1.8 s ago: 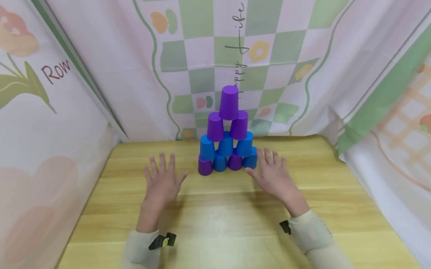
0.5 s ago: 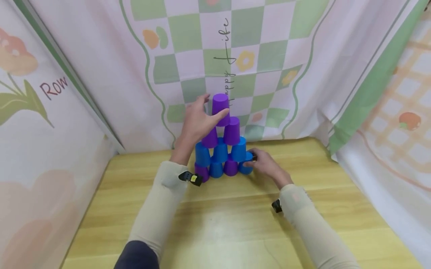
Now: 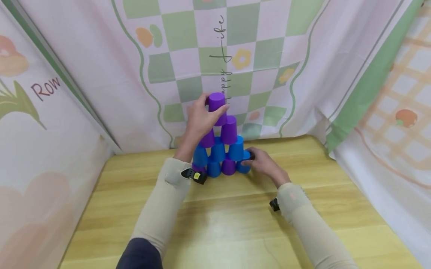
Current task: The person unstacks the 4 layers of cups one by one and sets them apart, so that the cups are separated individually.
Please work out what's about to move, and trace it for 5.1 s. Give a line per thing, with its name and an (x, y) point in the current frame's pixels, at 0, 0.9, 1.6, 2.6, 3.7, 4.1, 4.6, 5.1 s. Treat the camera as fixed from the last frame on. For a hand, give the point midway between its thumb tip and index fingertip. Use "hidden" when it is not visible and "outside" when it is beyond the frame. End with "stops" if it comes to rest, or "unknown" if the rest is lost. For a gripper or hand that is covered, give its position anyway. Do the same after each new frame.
purple plastic cup: (218, 108) (183, 115) (128, 153) (126, 175) (125, 179) stops
left hand: (230, 101) (195, 108) (139, 145) (135, 169) (134, 175) (134, 176) (128, 173) (130, 164)

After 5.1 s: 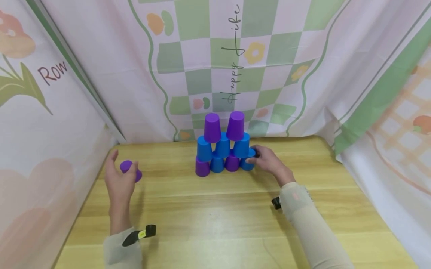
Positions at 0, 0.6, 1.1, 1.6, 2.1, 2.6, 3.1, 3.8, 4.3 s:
purple plastic cup: (212, 128) (212, 128) (212, 128) (212, 128) (211, 127) (211, 127) (208, 128) (184, 131) (170, 137)
left hand: (135, 156) (159, 148) (188, 143) (212, 127) (222, 121) (221, 123) (218, 123) (194, 126) (179, 132)

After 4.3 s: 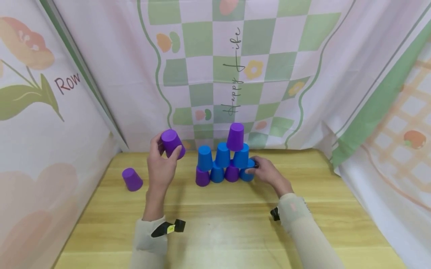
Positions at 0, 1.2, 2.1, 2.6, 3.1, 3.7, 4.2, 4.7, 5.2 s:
purple plastic cup: (172, 144) (152, 160) (148, 162) (145, 163) (145, 163) (146, 167) stops
left hand: (182, 140) (161, 157) (158, 161) (155, 162) (153, 162) (152, 156) (155, 151) (164, 148) (178, 141)

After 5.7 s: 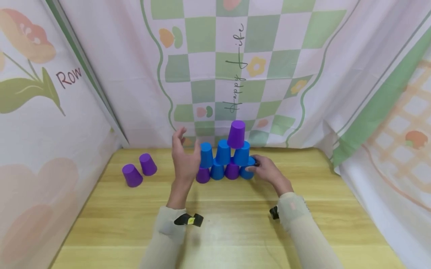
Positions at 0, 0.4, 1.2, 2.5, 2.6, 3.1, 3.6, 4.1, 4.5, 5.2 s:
purple plastic cup: (236, 134) (236, 134) (237, 133) (237, 132) (237, 132) (233, 133) (228, 138) (218, 146) (213, 150) (196, 154)
left hand: (200, 133) (225, 130) (246, 127) (248, 128) (248, 128) (244, 128) (239, 132) (230, 141) (225, 145) (207, 148)

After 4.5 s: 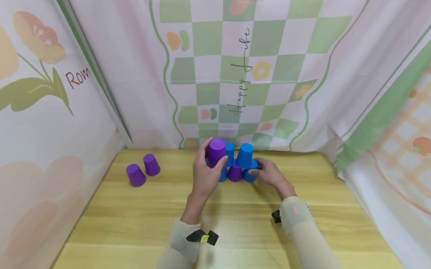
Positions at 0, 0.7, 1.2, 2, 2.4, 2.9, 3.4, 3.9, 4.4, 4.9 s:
purple plastic cup: (216, 152) (199, 154) (189, 158) (163, 163) (162, 163) (164, 162) (165, 162) (166, 162) stops
left hand: (229, 147) (211, 149) (200, 153) (174, 159) stops

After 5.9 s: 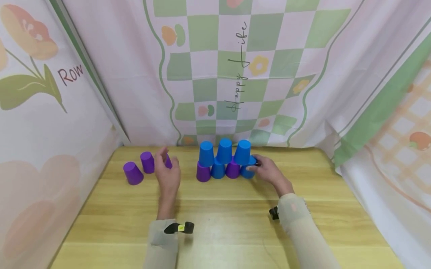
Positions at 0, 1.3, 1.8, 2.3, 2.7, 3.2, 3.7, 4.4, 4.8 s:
blue plastic cup: (206, 153) (206, 153) (206, 152) (206, 152) (204, 153) (199, 154) (194, 156) (182, 159) (173, 161)
left hand: (180, 151) (216, 148) (216, 149) (215, 149) (214, 150) (208, 151) (204, 152) (192, 156) (184, 158)

